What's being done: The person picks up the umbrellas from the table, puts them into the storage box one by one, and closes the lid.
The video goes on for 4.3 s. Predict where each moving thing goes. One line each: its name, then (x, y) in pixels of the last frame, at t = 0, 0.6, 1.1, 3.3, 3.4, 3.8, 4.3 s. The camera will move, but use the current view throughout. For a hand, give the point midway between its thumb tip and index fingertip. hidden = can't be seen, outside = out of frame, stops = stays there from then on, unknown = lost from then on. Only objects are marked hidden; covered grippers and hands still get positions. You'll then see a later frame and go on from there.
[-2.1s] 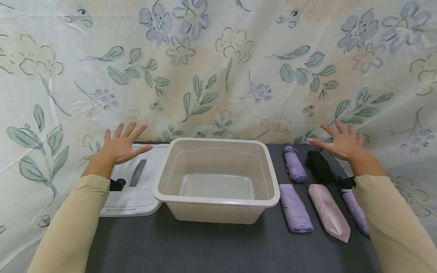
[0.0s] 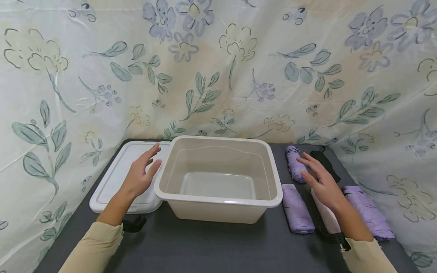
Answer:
thick purple folded umbrella: (368, 212) (368, 212) (368, 212) (368, 212) (368, 212) (360, 212) (357, 209)
left hand: (160, 153) (165, 154) (166, 154) (168, 157) stops
right hand: (301, 165) (304, 177) (323, 185) unknown

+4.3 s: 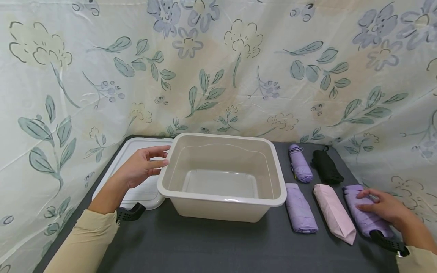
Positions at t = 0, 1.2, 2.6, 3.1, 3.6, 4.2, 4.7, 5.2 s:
thick purple folded umbrella: (367, 212) (364, 206) hidden (346, 183) (331, 176) (315, 162) (296, 155) (265, 153)

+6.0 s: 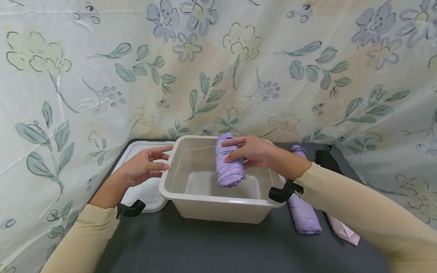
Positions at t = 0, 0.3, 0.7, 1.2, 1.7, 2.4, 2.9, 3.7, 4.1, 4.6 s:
thick purple folded umbrella: (229, 161) (222, 165) (214, 170) (206, 176) (200, 181) (199, 183) (201, 184) (194, 185) stops
right hand: (224, 153) (216, 158) (208, 165) (199, 176) (194, 180) (194, 185) (198, 186) (192, 182) (193, 181) (202, 171)

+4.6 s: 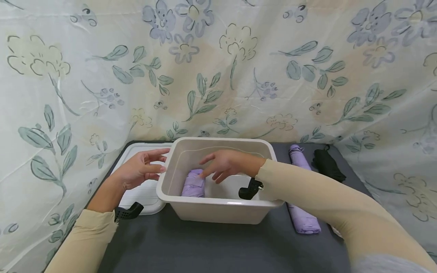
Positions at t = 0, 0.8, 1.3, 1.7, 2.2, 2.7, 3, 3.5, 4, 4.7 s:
pink folded umbrella: (336, 231) (336, 231) (336, 231) (336, 231) (336, 231) (336, 231) (336, 231) (336, 231) (334, 212) (331, 211)
right hand: (200, 171) (236, 151) (273, 146) (302, 155) (325, 171) (336, 188) (337, 193) (335, 197) (332, 199) (326, 199)

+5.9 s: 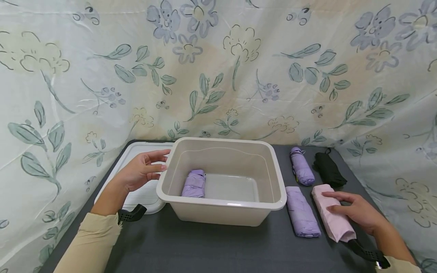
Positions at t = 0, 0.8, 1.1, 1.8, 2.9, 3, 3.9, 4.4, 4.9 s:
pink folded umbrella: (333, 213) (328, 205) (324, 199) (308, 182) (258, 165) (254, 164) (222, 174) (213, 180) (209, 182)
right hand: (329, 202) (323, 191) (319, 183) (306, 166) (256, 150) (251, 148) (215, 162) (206, 171) (203, 176)

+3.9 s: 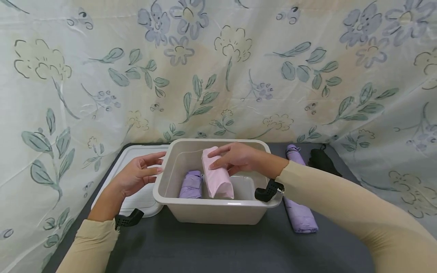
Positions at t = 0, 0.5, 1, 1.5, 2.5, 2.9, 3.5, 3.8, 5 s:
pink folded umbrella: (217, 174) (208, 180) (205, 183) (203, 184) (210, 185) stops
right hand: (210, 162) (201, 172) (199, 177) (199, 179) (206, 173) (215, 165) (234, 156) (244, 153) (297, 165)

